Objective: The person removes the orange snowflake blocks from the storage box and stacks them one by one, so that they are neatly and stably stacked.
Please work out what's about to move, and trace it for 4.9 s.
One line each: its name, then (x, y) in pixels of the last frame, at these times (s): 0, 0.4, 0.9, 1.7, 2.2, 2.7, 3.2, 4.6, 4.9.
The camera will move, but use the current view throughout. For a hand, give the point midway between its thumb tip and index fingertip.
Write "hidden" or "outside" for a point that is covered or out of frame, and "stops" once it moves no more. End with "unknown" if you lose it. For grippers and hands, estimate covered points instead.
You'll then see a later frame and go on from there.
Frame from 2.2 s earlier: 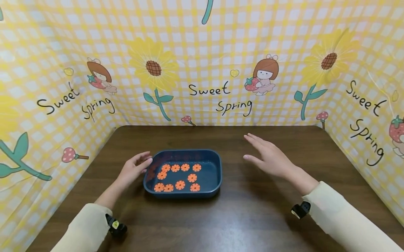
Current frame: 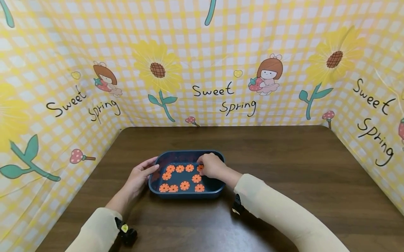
orange snowflake block: (201, 168) (199, 170) (198, 172) (198, 174) (197, 173) (197, 173) (196, 173) (192, 166) (193, 162)
right hand: (191, 167) (192, 169) (190, 171) (190, 172) (190, 172) (190, 173) (190, 172) (186, 163) (187, 159)

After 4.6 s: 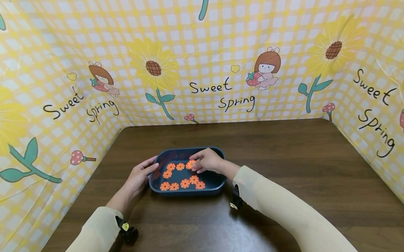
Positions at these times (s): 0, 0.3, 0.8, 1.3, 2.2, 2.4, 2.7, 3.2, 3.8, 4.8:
orange snowflake block: (192, 164) (193, 160) (205, 148) (225, 141) (254, 148) (256, 150) (256, 151) (257, 155) stops
right hand: (185, 161) (186, 157) (199, 147) (218, 142) (246, 148) (248, 150) (249, 151) (250, 155) stops

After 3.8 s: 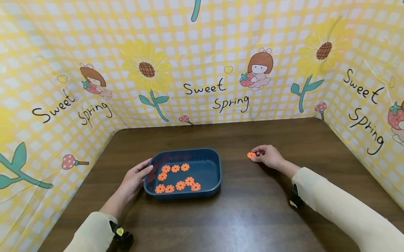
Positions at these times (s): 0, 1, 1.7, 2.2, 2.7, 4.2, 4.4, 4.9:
right hand: (244, 155) (244, 155) (244, 155) (244, 155) (238, 150) (186, 181) (188, 183) (191, 183)

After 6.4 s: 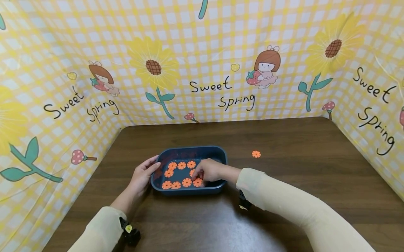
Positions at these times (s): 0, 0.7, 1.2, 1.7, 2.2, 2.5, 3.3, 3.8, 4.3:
orange snowflake block: (198, 182) (198, 182) (198, 181) (198, 182) (196, 183) (194, 179) (205, 161) (224, 149) (250, 145)
right hand: (190, 182) (191, 181) (190, 181) (189, 180) (186, 181) (185, 178) (197, 162) (217, 150) (241, 146)

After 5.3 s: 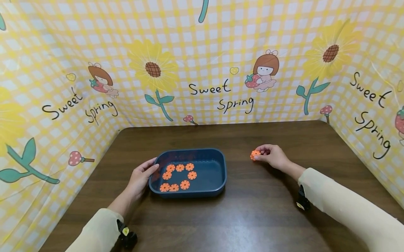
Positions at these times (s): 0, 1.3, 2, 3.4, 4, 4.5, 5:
right hand: (248, 154) (247, 156) (247, 156) (223, 148) (194, 159) (180, 166) (180, 166)

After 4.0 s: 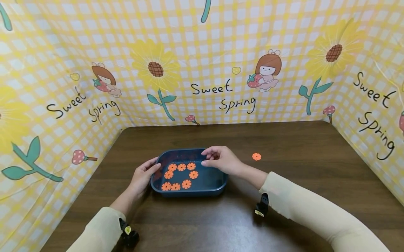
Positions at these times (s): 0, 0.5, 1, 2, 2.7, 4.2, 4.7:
right hand: (196, 158) (182, 165) (182, 165) (184, 172) (186, 175) stops

